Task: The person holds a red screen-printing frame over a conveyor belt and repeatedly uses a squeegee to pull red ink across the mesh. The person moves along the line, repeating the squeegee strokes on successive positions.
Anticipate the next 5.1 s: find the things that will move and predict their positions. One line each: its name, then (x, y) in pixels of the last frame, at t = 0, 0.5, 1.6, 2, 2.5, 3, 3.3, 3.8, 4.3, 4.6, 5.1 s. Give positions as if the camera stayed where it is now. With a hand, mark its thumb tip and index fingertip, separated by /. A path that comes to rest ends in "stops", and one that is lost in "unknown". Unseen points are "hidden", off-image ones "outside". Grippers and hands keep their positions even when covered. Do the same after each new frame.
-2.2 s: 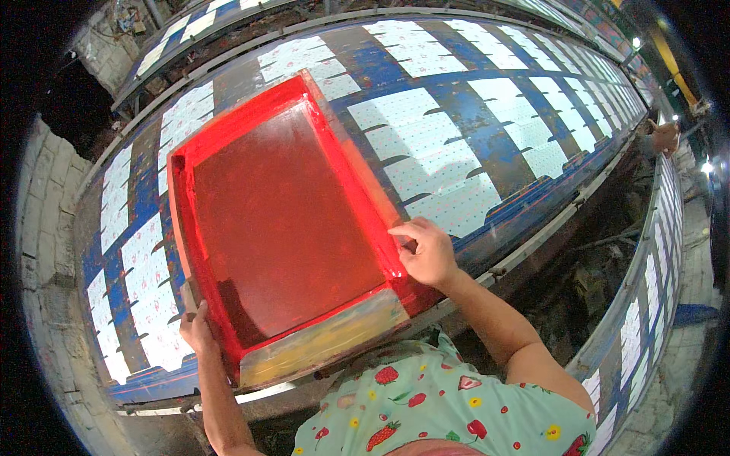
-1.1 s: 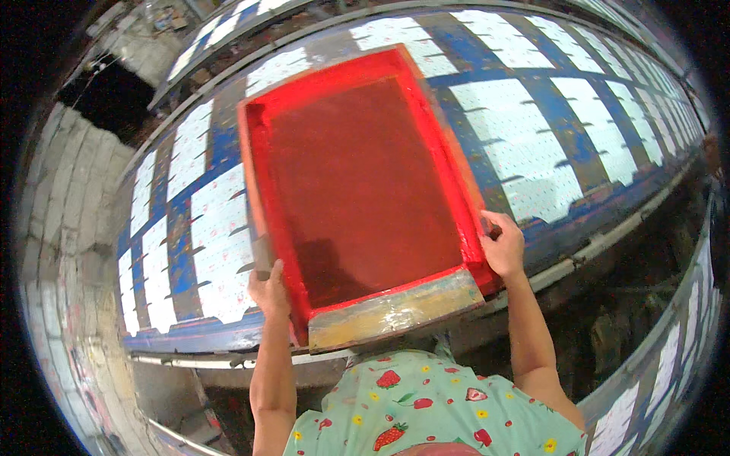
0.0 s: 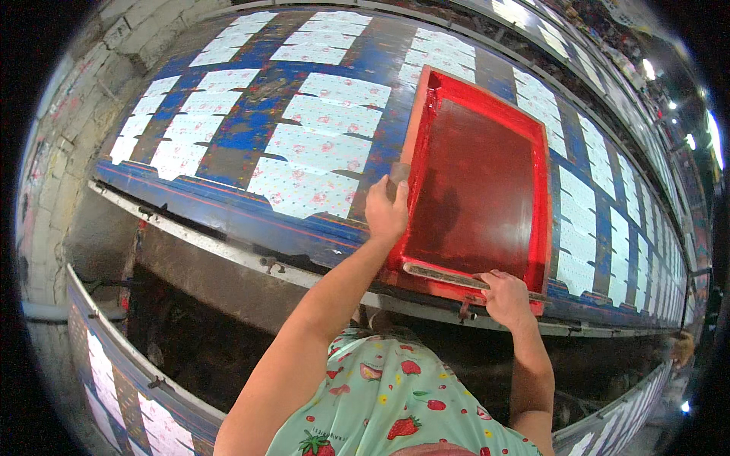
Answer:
red screen-printing frame: (477, 192) (479, 187) (471, 189) (473, 201) (477, 202) (471, 195) (493, 200) (483, 195) (497, 194) (534, 204) (574, 232)
wooden squeegee: (470, 283) (474, 248) (492, 113) (489, 167) (474, 274) (478, 291) (455, 285) (454, 294) (465, 294) (510, 297) (558, 312)
left hand: (403, 184)/(383, 176) (392, 185)/(381, 179) (376, 193)/(367, 194) (381, 185)/(368, 185) (398, 183)/(376, 171) (387, 185)/(366, 176) (377, 183)/(359, 178) (375, 189)/(361, 185) (376, 185)/(365, 180) (432, 195)/(420, 188) (515, 236)/(507, 229)
right hand: (484, 293)/(477, 276) (484, 257)/(475, 238) (496, 115)/(491, 108) (495, 171)/(490, 165) (474, 280)/(473, 269) (483, 308)/(491, 290) (538, 286)/(546, 276) (528, 275)/(538, 260) (547, 271)/(551, 260) (571, 274)/(574, 265) (594, 294)/(597, 284)

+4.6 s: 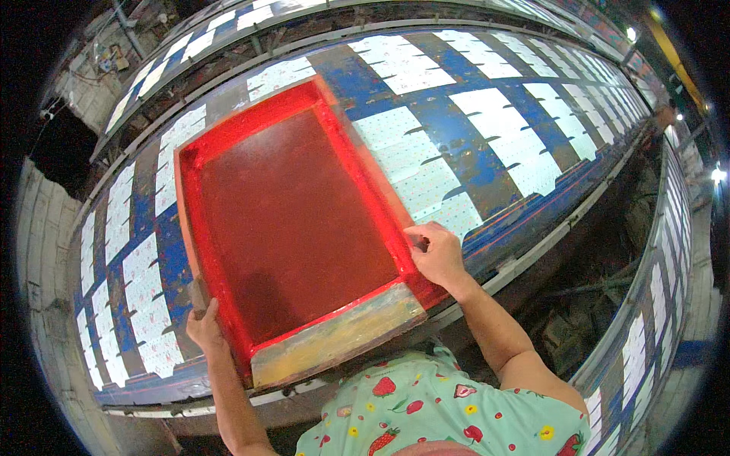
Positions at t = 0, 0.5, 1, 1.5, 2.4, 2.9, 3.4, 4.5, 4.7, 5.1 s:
red screen-printing frame: (294, 223) (391, 186) (409, 183) (400, 188) (395, 184) (395, 186) (393, 185) (409, 199) (405, 189) (420, 187)
wooden squeegee: (340, 336) (441, 291) (457, 280) (456, 274) (430, 232) (368, 122) (360, 101) (454, 272) (457, 277) (446, 280)
left hand: (215, 301)/(207, 300) (307, 268)/(295, 269) (330, 258)/(315, 262) (342, 248)/(323, 254) (336, 251)/(316, 249) (327, 264)/(311, 262) (328, 265)/(313, 263) (328, 242)/(305, 246) (329, 244)/(307, 248) (317, 255)/(303, 260)
right hand: (414, 245)/(409, 232) (497, 215)/(492, 200) (505, 210)/(505, 195) (475, 274)/(459, 267) (443, 230)/(424, 222) (373, 122)/(361, 120) (365, 101)/(356, 99) (450, 288)/(451, 269) (456, 305)/(452, 276) (518, 234)/(517, 225)

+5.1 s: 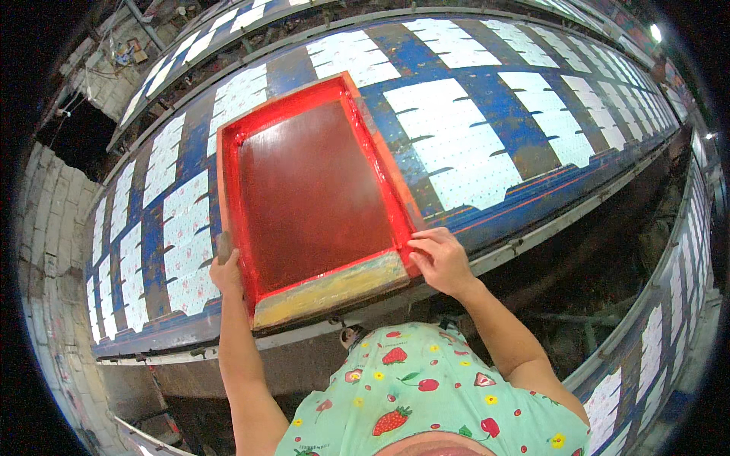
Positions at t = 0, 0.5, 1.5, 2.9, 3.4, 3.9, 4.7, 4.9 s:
red screen-printing frame: (313, 196) (311, 191) (378, 153) (450, 142) (450, 139) (450, 141) (444, 141) (444, 142)
wooden squeegee: (331, 292) (335, 298) (411, 261) (495, 221) (502, 221) (476, 179) (414, 71) (415, 72)
left hand: (237, 251)/(229, 254) (238, 255)/(231, 257) (286, 222)/(277, 222) (397, 191)/(378, 193) (389, 182)/(375, 186) (382, 190)/(371, 190) (378, 202)/(370, 202) (378, 201)/(369, 203)
right hand: (411, 257)/(412, 245) (412, 234)/(416, 204) (486, 186)/(480, 170) (519, 221)/(505, 211) (515, 221)/(497, 214) (487, 179)/(472, 171) (420, 71)/(409, 70) (421, 71)/(411, 70)

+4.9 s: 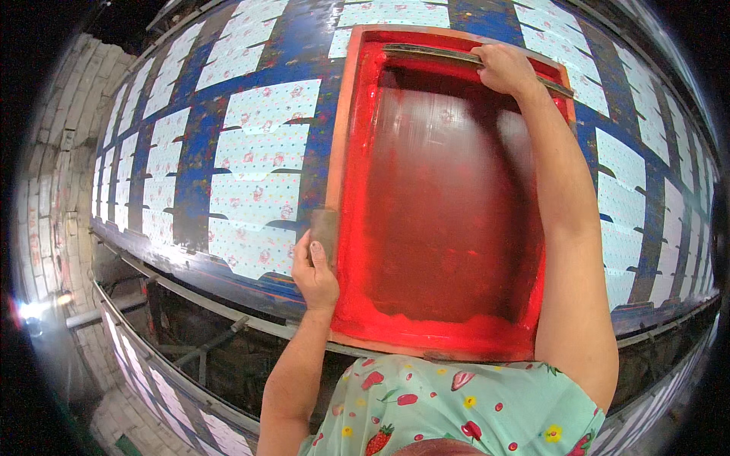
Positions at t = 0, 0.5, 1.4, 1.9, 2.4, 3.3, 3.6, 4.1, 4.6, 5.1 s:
red screen-printing frame: (452, 192) (451, 208) (460, 204) (471, 212) (466, 207) (575, 223) (607, 233) (618, 236) (607, 233) (622, 248)
wooden squeegee: (479, 63) (474, 171) (435, 344) (427, 322) (433, 331) (531, 336) (571, 336) (584, 333) (592, 337) (600, 329)
left hand: (314, 241)/(312, 229) (319, 227)/(314, 216) (342, 212)/(319, 207) (321, 211)/(308, 209) (326, 222)/(314, 217) (439, 232)/(427, 222) (513, 251)/(502, 245) (538, 257)/(522, 249) (549, 254)/(529, 244) (565, 255)/(542, 236)
right hand: (487, 66)/(475, 56) (482, 176)/(473, 165) (416, 363)/(432, 341) (536, 316)/(549, 302) (542, 297)/(555, 276) (613, 294)/(622, 280) (629, 297)/(637, 282) (636, 296)/(645, 284) (601, 348)/(603, 339) (605, 336)/(602, 325)

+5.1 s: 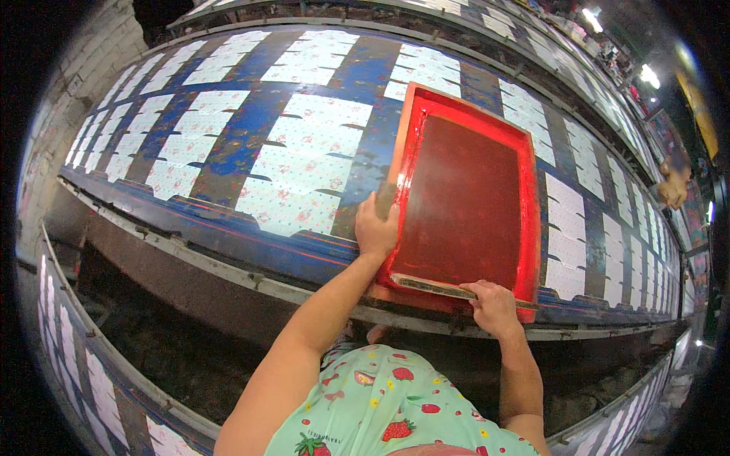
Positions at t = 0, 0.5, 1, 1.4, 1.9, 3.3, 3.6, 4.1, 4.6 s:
red screen-printing frame: (465, 203) (464, 197) (463, 201) (459, 198) (459, 206) (469, 212) (468, 203) (482, 203) (543, 225)
wooden squeegee: (463, 293) (462, 266) (473, 148) (475, 122) (473, 172) (438, 302) (441, 303) (455, 300) (525, 310)
left hand: (395, 206)/(372, 193) (387, 208)/(372, 196) (367, 215)/(358, 210) (366, 216)/(357, 212) (370, 208)/(361, 203) (365, 211)/(349, 206) (366, 211)/(352, 208) (370, 205)/(358, 202) (467, 226)/(456, 222)
right hand: (474, 302)/(464, 288) (470, 274)/(462, 257) (477, 151)/(469, 143) (481, 124)/(471, 118) (480, 175)/(470, 171) (516, 284)/(531, 264) (519, 278)/(529, 259) (539, 273)/(542, 259) (576, 281)/(579, 270)

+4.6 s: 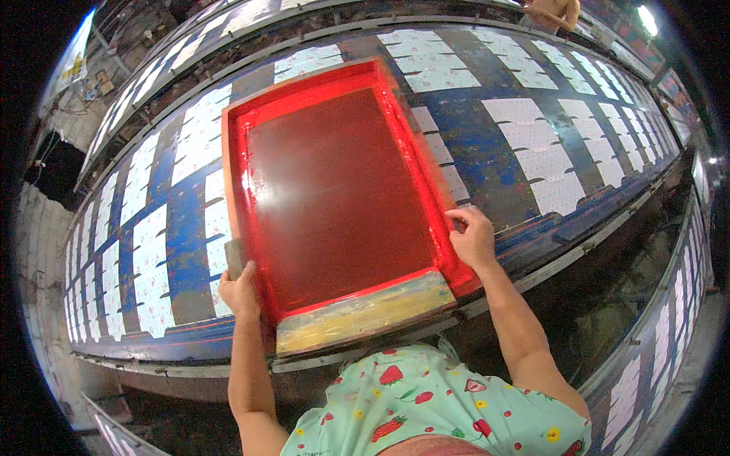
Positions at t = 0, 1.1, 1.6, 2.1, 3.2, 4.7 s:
red screen-printing frame: (338, 201) (404, 194) (406, 192) (406, 201) (399, 186) (410, 194)
wooden squeegee: (366, 315) (437, 299) (441, 279) (449, 290) (376, 95) (446, 289)
left hand: (250, 262)/(244, 263) (329, 250)/(315, 253) (333, 239)/(313, 241) (322, 239)/(307, 236) (316, 262)/(297, 258) (327, 236)/(302, 238)
right hand: (454, 228)/(449, 213) (482, 291)/(476, 267) (454, 280)/(435, 274) (464, 290)/(444, 281) (380, 93)/(368, 90) (438, 316)/(440, 288)

